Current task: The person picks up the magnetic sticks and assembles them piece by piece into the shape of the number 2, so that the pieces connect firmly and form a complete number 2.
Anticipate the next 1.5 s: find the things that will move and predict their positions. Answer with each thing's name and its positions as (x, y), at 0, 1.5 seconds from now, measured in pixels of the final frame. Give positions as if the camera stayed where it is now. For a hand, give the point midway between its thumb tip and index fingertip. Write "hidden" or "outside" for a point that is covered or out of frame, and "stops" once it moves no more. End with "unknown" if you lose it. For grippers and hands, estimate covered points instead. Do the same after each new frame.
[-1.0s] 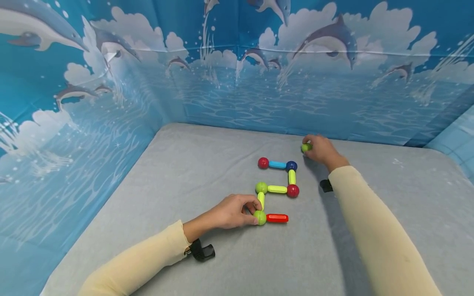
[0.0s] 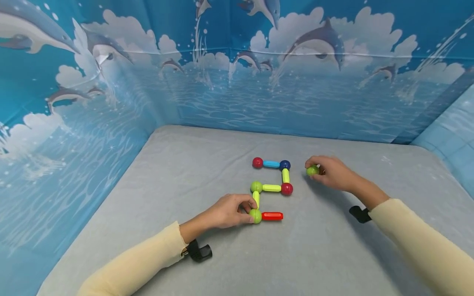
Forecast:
green magnetic ball: (313, 171) (310, 212)
right hand: (314, 174) (316, 213)

